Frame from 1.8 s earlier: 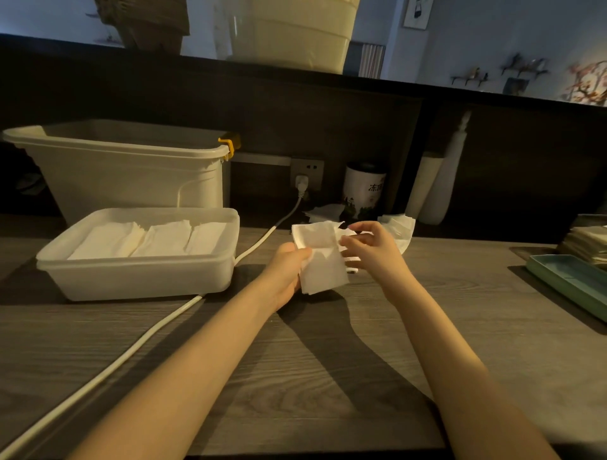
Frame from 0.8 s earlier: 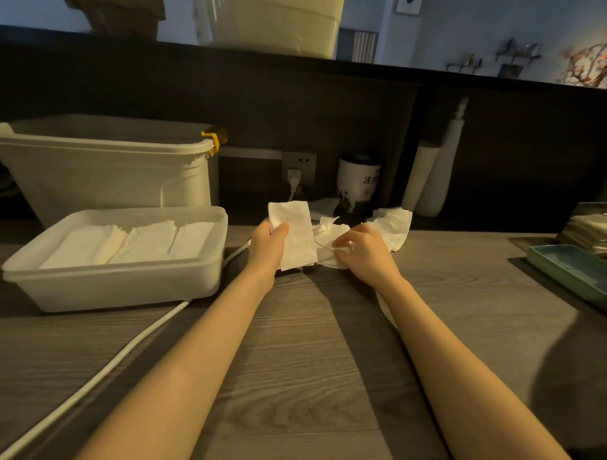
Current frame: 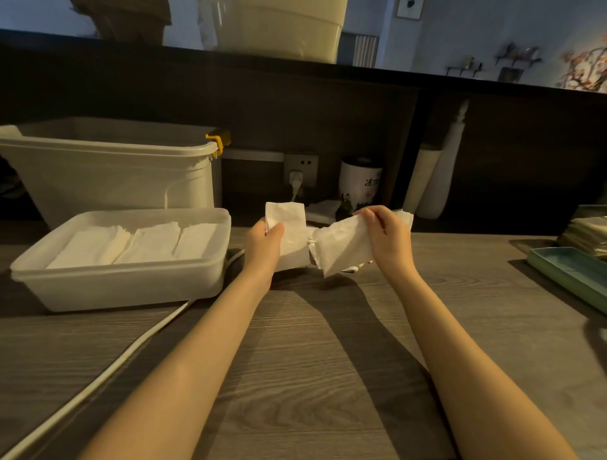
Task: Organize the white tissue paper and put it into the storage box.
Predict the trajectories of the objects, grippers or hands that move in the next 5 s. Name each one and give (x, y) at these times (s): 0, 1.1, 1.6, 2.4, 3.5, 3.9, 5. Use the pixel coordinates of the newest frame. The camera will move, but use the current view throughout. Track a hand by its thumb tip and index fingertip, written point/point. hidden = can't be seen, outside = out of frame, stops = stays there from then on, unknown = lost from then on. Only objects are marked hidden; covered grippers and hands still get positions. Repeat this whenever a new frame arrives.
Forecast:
stack of white tissues: (288, 234) (306, 263) (328, 279) (300, 243) (286, 235) (287, 237) (306, 251)
white tissue sheet: (342, 245) (348, 255) (334, 272) hidden hidden hidden hidden
white tissue sheet: hidden hidden hidden (338, 247) (340, 244) (331, 252) (325, 233)
left hand: (280, 221)/(274, 214) (307, 246)/(305, 244) (326, 234)/(337, 254) (296, 236)/(290, 233) (280, 229)/(275, 225) (279, 231)/(273, 228) (297, 235)/(301, 234)
right hand: (367, 209)/(356, 209) (345, 209)/(339, 209) (327, 228)/(326, 225) (341, 247)/(347, 234) (366, 227)/(360, 228) (335, 249)/(341, 231) (316, 234)/(326, 215)

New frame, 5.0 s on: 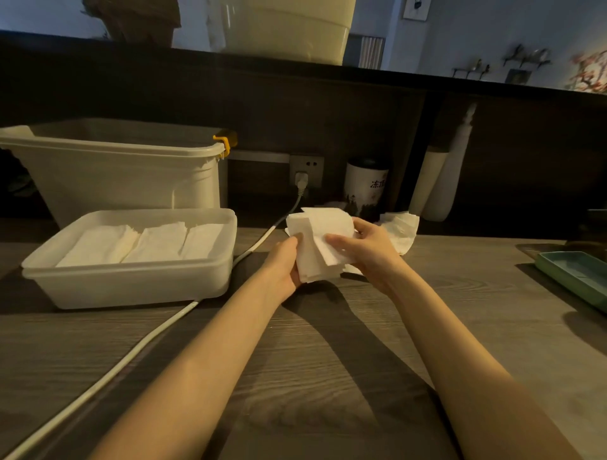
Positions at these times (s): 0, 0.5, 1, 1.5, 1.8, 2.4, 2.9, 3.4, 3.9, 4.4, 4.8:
stack of white tissues: (311, 252) (317, 245) (299, 239) (299, 242) (297, 245) (327, 257) (315, 242) (294, 238) (296, 239) (292, 236) (314, 247)
white tissue sheet: (331, 234) (317, 238) hidden hidden hidden hidden hidden hidden hidden hidden hidden
white tissue sheet: hidden hidden (342, 251) (353, 262) (356, 248) (335, 243) (316, 239) hidden hidden hidden hidden
white tissue sheet: hidden hidden hidden hidden hidden hidden hidden (337, 248) (338, 244) (351, 227) (328, 242)
left hand: (302, 236)/(306, 236) (314, 244)/(309, 236) (293, 235)/(287, 229) (291, 236)/(285, 232) (287, 236)/(282, 234) (316, 235)/(326, 240) (308, 238)/(305, 231) (287, 237)/(281, 229) (288, 235)/(281, 229) (287, 231)/(279, 226) (303, 232)/(305, 233)
right hand: (322, 235)/(332, 217) (320, 239)/(333, 217) (333, 269)/(345, 231) (335, 264)/(357, 230) (352, 227)/(361, 219) (333, 223)/(341, 219) (341, 225)/(342, 223) (337, 259)/(335, 241) (331, 246)/(333, 248) (364, 218)/(359, 221) (340, 218)/(332, 222)

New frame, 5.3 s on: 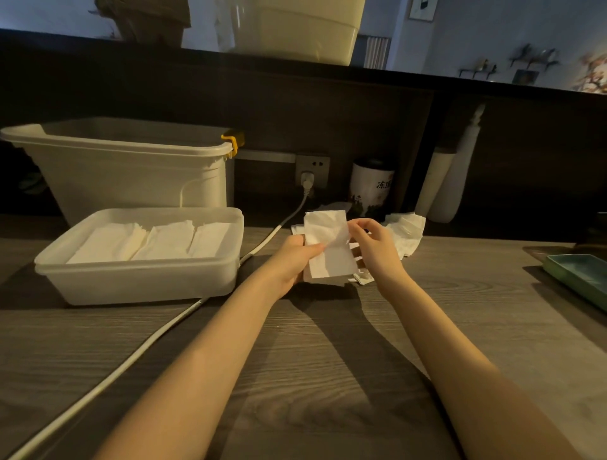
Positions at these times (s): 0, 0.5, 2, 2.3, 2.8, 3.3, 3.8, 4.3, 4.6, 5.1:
stack of white tissues: (327, 246) (306, 238) (318, 248) (320, 248) (319, 242) (304, 235) (305, 237) (310, 244) (319, 252) (309, 236)
white tissue sheet: hidden (351, 260) (330, 245) (328, 246) (321, 239) hidden hidden hidden hidden hidden
white tissue sheet: hidden hidden hidden hidden hidden (347, 258) (349, 260) (347, 211) (325, 233) (312, 232)
left hand: (326, 243)/(322, 238) (301, 235)/(294, 228) (317, 243)/(310, 237) (315, 241)/(308, 236) (314, 239)/(306, 231) (297, 233)/(289, 224) (297, 235)/(288, 227) (301, 239)/(296, 236) (305, 223)/(318, 231) (309, 240)/(295, 230)
right hand: (352, 220)/(348, 221) (354, 258)/(361, 239) (344, 222)/(327, 235) (333, 234)/(337, 231) (352, 223)/(349, 223) (344, 264)/(353, 246) (362, 255)/(359, 256) (369, 208)/(368, 201) (345, 226)/(343, 221) (354, 237)/(360, 231)

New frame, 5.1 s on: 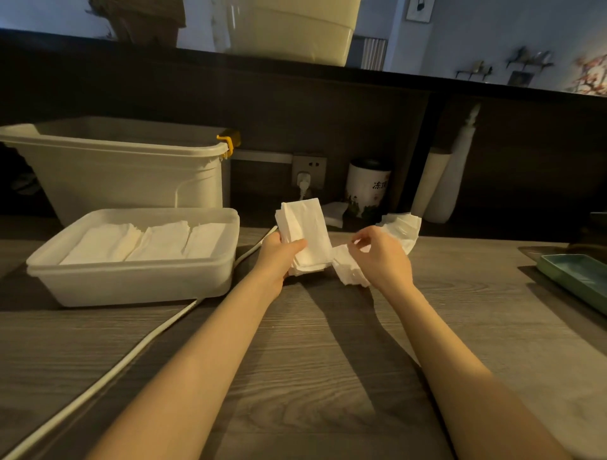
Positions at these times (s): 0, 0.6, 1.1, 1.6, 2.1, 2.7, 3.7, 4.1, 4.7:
stack of white tissues: (305, 237) (299, 236) (301, 242) (315, 250) (303, 236) (298, 240) (328, 267) (323, 250) (329, 231)
white tissue sheet: (349, 264) (345, 261) (354, 222) (320, 234) (306, 232) hidden hidden hidden hidden
white tissue sheet: hidden hidden (354, 270) (354, 270) (346, 255) (353, 238) (334, 256) (324, 242) hidden
left hand: (304, 241)/(291, 231) (297, 240)/(285, 231) (295, 235)/(286, 235) (299, 219)/(316, 228) (301, 236)/(290, 230) (295, 239)/(281, 235) (322, 226)/(330, 249) (322, 238)/(311, 242) (315, 232)/(295, 214)
right hand: (350, 238)/(356, 232) (349, 262)/(355, 256) (375, 217)/(375, 214) (338, 225)/(333, 217) (338, 261)/(353, 241) (366, 238)/(361, 240) (331, 233)/(341, 212) (334, 222)/(340, 225) (341, 232)/(355, 206)

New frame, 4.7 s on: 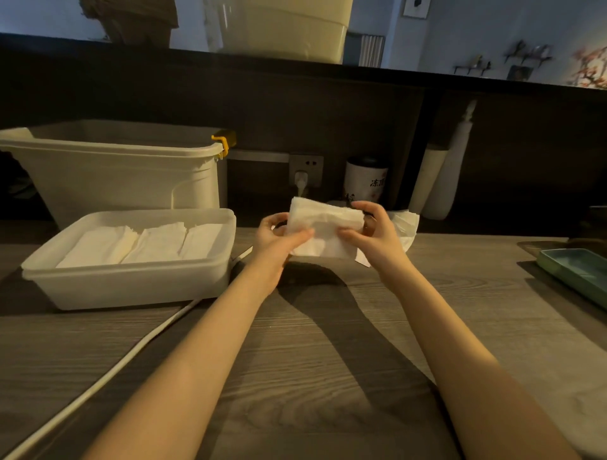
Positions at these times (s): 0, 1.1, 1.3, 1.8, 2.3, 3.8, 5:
stack of white tissues: (325, 230) (323, 254) (318, 256) (316, 261) (325, 257) (175, 217) (190, 236)
left hand: (311, 230)/(292, 213) (313, 264)/(310, 217) (305, 256)/(314, 219) (315, 268)/(306, 231) (337, 259)/(331, 242) (187, 231)/(185, 217) (193, 230)/(181, 242)
right hand: (338, 231)/(351, 204) (337, 234)/(332, 221) (322, 263)/(318, 223) (322, 274)/(318, 228) (328, 224)/(323, 222) (190, 202)/(211, 179) (204, 246)/(224, 222)

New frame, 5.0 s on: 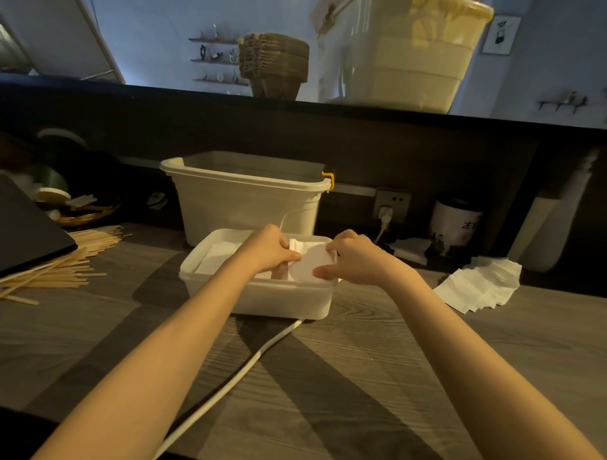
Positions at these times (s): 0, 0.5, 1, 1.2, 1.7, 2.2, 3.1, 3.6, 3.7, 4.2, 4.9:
stack of white tissues: (309, 261) (311, 258) (318, 258) (323, 262) stops
folded white tissues: (401, 271) (401, 271) (401, 271) (401, 271) (403, 276) (397, 271) (448, 310) (445, 305) (446, 305) (446, 301) (413, 284)
left hand: (300, 254)/(288, 263) (301, 248)/(296, 235) (315, 271)/(321, 254) (335, 237)/(339, 233) (393, 247)/(400, 252) (382, 253)/(388, 253) (456, 306)/(446, 299) (447, 290)/(439, 280) (449, 292)/(440, 286) (442, 286)/(441, 292) (402, 267)/(398, 271)
right hand: (311, 270)/(324, 250) (313, 274)/(322, 268) (314, 278)/(326, 265) (342, 238)/(348, 248) (405, 280)/(412, 269) (398, 271)/(400, 269) (442, 276)/(445, 275) (449, 271)/(448, 267) (445, 274)/(447, 267) (464, 262)/(452, 260) (461, 298)/(462, 292)

